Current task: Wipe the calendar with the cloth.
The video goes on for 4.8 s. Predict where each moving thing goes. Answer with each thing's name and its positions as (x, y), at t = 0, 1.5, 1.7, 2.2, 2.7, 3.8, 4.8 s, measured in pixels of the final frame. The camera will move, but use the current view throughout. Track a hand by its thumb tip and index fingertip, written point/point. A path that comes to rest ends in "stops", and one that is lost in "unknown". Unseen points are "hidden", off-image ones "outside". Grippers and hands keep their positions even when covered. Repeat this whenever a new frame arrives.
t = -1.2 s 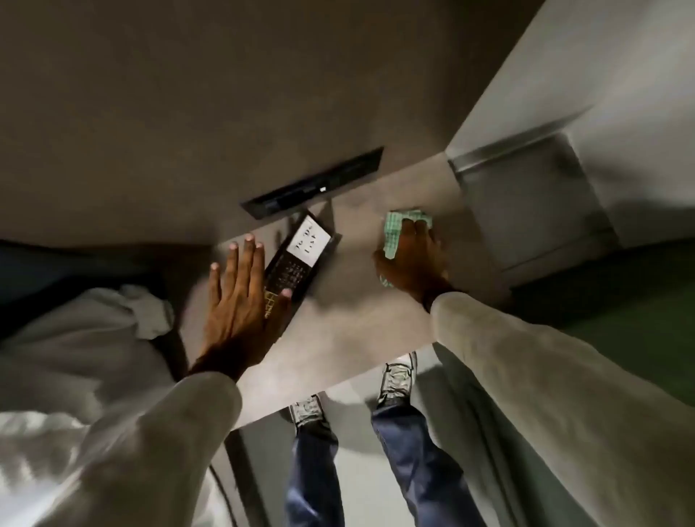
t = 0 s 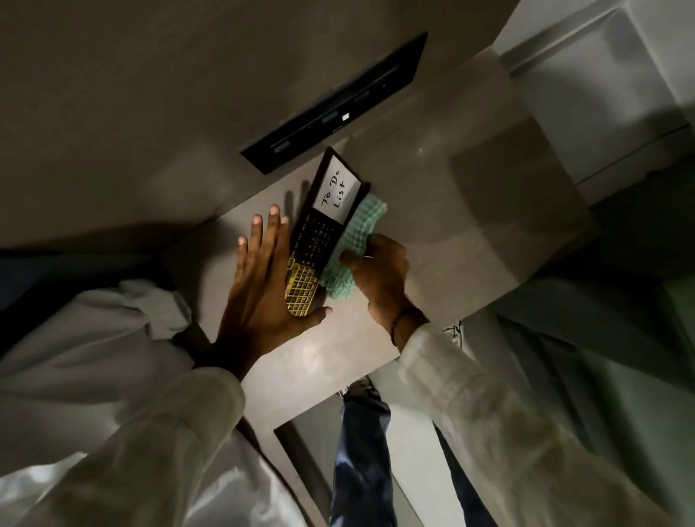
green checkered cloth: (353, 246) (333, 241) (340, 239) (344, 243) (343, 237) (333, 237) (339, 243)
left hand: (332, 305)/(281, 217) (330, 324)/(289, 231) (332, 324)/(289, 232) (332, 328)/(288, 234) (333, 323)/(288, 230) (335, 320)/(289, 229) (337, 319)/(289, 229)
right hand: (343, 259)/(349, 257) (331, 254)/(327, 257) (336, 250)/(340, 258) (334, 252)/(339, 264) (339, 244)/(334, 252) (329, 249)/(324, 248) (334, 251)/(332, 257)

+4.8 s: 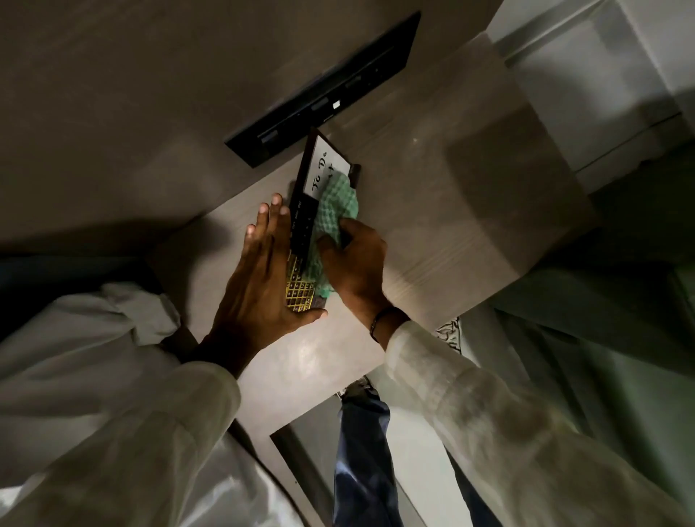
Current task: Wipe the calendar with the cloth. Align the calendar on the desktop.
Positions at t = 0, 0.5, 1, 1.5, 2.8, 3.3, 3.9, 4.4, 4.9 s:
green checkered cloth: (330, 225) (338, 226) (328, 210) (323, 215) (423, 175) stops
dark desk calendar with to-do list panel: (312, 223) (314, 223) (310, 222) (310, 222) (302, 238) (292, 265) (299, 253) (294, 249) (267, 219)
left hand: (330, 307)/(278, 214) (329, 307)/(277, 214) (329, 301)/(277, 215) (328, 299)/(275, 216) (226, 308)/(283, 313) (150, 303)/(224, 310) (165, 286)/(239, 291) (153, 263)/(213, 273) (129, 233)/(189, 232)
right hand: (326, 237)/(325, 244) (335, 240)/(332, 245) (327, 228)/(323, 227) (317, 232)/(315, 231) (303, 139)/(321, 169) (344, 172)/(361, 207) (364, 154)/(370, 198) (357, 159)/(362, 194) (326, 128)/(335, 163)

